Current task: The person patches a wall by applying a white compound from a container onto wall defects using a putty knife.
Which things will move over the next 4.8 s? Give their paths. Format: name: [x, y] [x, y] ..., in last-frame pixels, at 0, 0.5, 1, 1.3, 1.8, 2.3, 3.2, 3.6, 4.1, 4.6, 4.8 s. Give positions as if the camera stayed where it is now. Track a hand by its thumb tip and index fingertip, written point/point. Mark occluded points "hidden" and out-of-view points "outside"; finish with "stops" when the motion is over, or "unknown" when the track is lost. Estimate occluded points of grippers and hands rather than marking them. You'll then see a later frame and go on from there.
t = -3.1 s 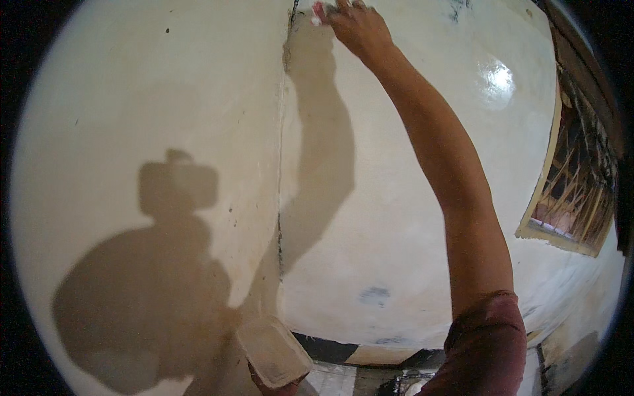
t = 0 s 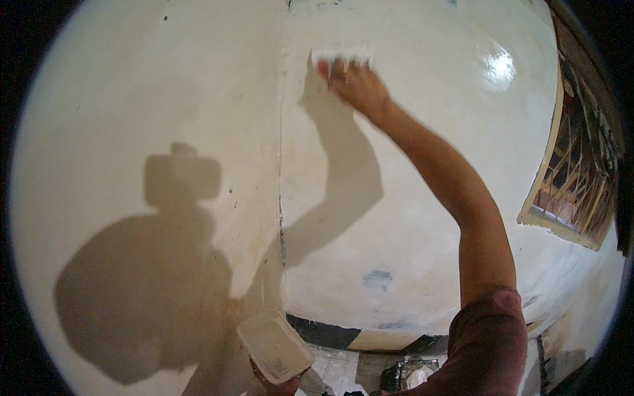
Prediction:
white rectangular plastic container: hidden hidden [302, 338] [306, 336] [309, 334] [314, 335] [323, 333] [314, 335] stops
red putty knife: [340, 62] [312, 56] [497, 131] [512, 111] [491, 165] [466, 175] [525, 155] [405, 158] [454, 209] [470, 134] [384, 139]
right hand: [341, 79]/[327, 61] [324, 81]/[309, 67] [504, 150]/[500, 133] [522, 130]/[517, 109] [495, 184]/[494, 166] [468, 190]/[465, 177] [518, 170]/[523, 160] [406, 180]/[406, 171] [454, 227]/[455, 212] [456, 153]/[461, 146] [392, 171]/[392, 159]

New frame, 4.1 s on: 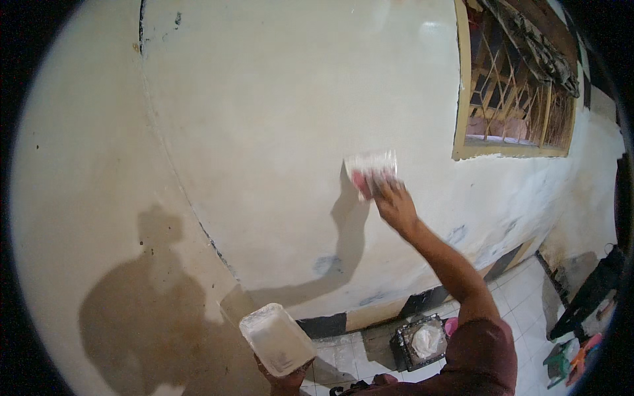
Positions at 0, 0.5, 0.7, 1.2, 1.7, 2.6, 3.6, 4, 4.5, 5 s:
white rectangular plastic container: [277, 340] [275, 341] [276, 342] [276, 341] [275, 343] [277, 340] [275, 342] [281, 337] [285, 338] [290, 332]
red putty knife: [371, 172] [358, 89] [259, 136] [381, 189] [336, 128] [387, 191] [361, 189] [372, 164] [356, 210] [381, 167]
left hand: [251, 355]/[270, 329] [252, 358]/[270, 332] [252, 361]/[270, 334] [253, 359]/[268, 333] [250, 355]/[272, 331] [249, 350]/[270, 332] [250, 356]/[269, 335] [255, 349]/[277, 329] [262, 348]/[281, 330] [263, 344]/[286, 324]
right hand: [378, 190]/[372, 175] [348, 116]/[353, 105] [277, 163]/[275, 151] [393, 199]/[388, 189] [326, 159]/[329, 147] [393, 204]/[387, 189] [364, 208]/[351, 197] [382, 185]/[369, 172] [357, 225]/[344, 212] [383, 188]/[371, 172]

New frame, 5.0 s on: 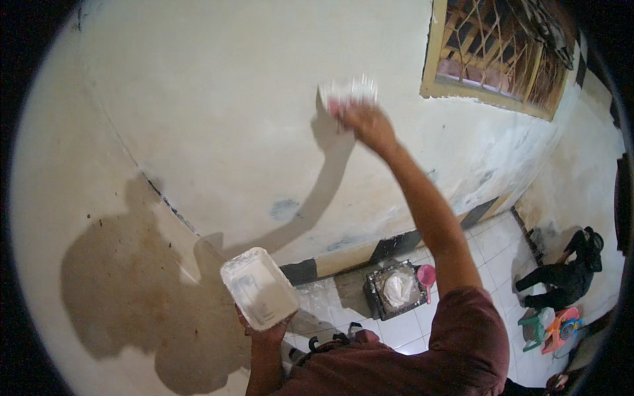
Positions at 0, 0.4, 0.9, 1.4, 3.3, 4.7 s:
white rectangular plastic container: [260, 288] [260, 287] [251, 295] [249, 295] [260, 293] [262, 288]
red putty knife: [348, 98] [323, 74] [259, 148] [295, 84] [348, 179] [321, 115]
left hand: [233, 305]/[254, 280] [234, 303]/[253, 279] [225, 313]/[242, 286] [225, 317]/[245, 288] [233, 310]/[255, 281] [237, 305]/[258, 280]
right hand: [350, 122]/[337, 104] [332, 108]/[322, 94] [278, 176]/[255, 164] [316, 103]/[295, 100] [351, 194]/[342, 183] [321, 142]/[311, 124]

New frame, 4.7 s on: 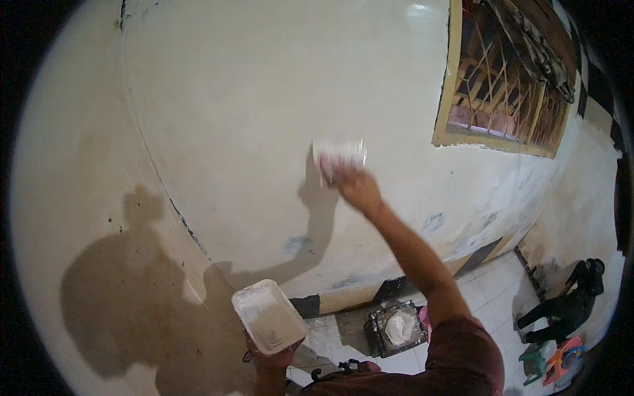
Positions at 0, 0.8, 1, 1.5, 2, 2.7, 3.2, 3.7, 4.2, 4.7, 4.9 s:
white rectangular plastic container: [269, 317] [269, 312] [270, 312] [261, 315] [274, 309] [273, 311] [273, 314] [273, 312] [276, 312] [302, 309] [305, 308]
red putty knife: [339, 159] [402, 150] [438, 125] [446, 53] [430, 120] [413, 91] [411, 135] [377, 172] [411, 103] [414, 147] [425, 54]
left hand: [243, 330]/[266, 308] [240, 324]/[263, 302] [241, 325]/[260, 302] [232, 330]/[255, 308] [251, 324]/[269, 300] [247, 321]/[268, 301] [250, 329]/[266, 307] [246, 323]/[265, 304] [246, 326]/[271, 304] [285, 324]/[296, 299] [287, 325]/[300, 299]
right hand: [337, 185]/[329, 168] [403, 155]/[405, 157] [427, 127]/[430, 127] [452, 67]/[450, 55] [423, 138]/[424, 128] [409, 99]/[415, 93] [419, 153]/[413, 137] [378, 186]/[377, 178] [409, 130]/[407, 115] [411, 169]/[412, 162] [433, 72]/[423, 50]

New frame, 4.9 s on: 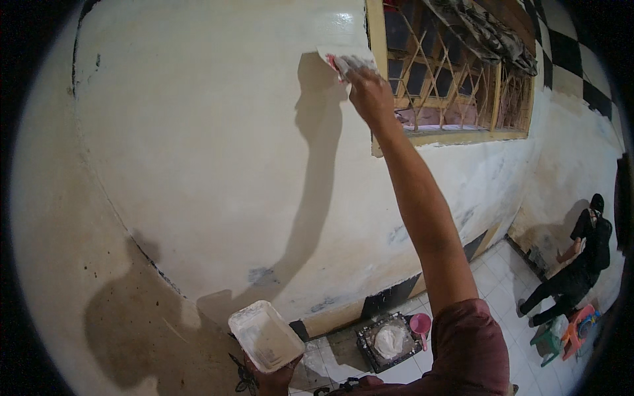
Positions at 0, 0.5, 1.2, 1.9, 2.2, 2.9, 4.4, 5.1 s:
white rectangular plastic container: [266, 337] [264, 337] [257, 334] [271, 335] [270, 334] [250, 323] [250, 318] [239, 323]
red putty knife: [345, 63] [343, 87] [324, 13] [346, 255] [322, 289] [261, 315] [250, 300] [258, 297]
left hand: [249, 354]/[263, 328] [244, 357]/[260, 332] [239, 351]/[253, 329] [252, 349]/[269, 325] [244, 345]/[260, 323] [227, 334]/[242, 315] [228, 325]/[242, 311] [220, 323]/[236, 308]
right hand: [357, 80]/[341, 60] [349, 110]/[331, 89] [341, 28]/[334, 20] [350, 269]/[347, 256] [342, 291]/[331, 287] [266, 308]/[268, 308] [266, 305]/[262, 302] [277, 298]/[268, 295]

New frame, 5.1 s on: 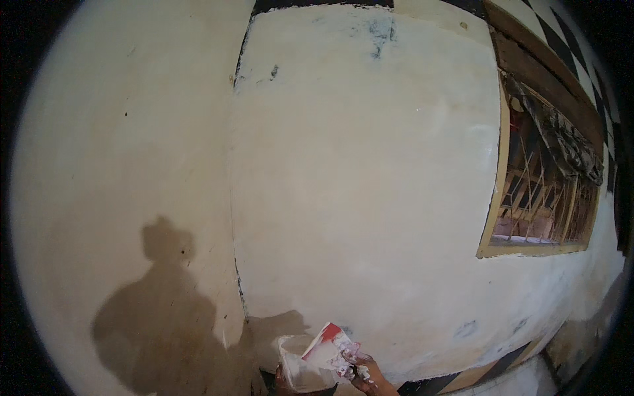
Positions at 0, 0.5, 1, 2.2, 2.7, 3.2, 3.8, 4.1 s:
white rectangular plastic container: [303, 365] [304, 366] [317, 363] [313, 364] [302, 369] [278, 371] [278, 363] [275, 366]
red putty knife: [331, 349] [331, 353] [341, 354] [341, 359] [459, 140] [446, 63] [482, 69] [477, 64]
left hand: [284, 359]/[306, 352] [286, 358]/[308, 351] [298, 355]/[321, 349] [289, 367]/[309, 355] [278, 368]/[301, 358] [260, 372]/[275, 359] [255, 372]/[262, 358] [251, 372]/[259, 359]
right hand: [350, 356]/[341, 351] [350, 361]/[344, 358] [355, 363]/[351, 362] [359, 363]/[352, 359] [451, 157]/[452, 155] [458, 79]/[456, 74] [487, 72]/[497, 69] [472, 59]/[482, 54]

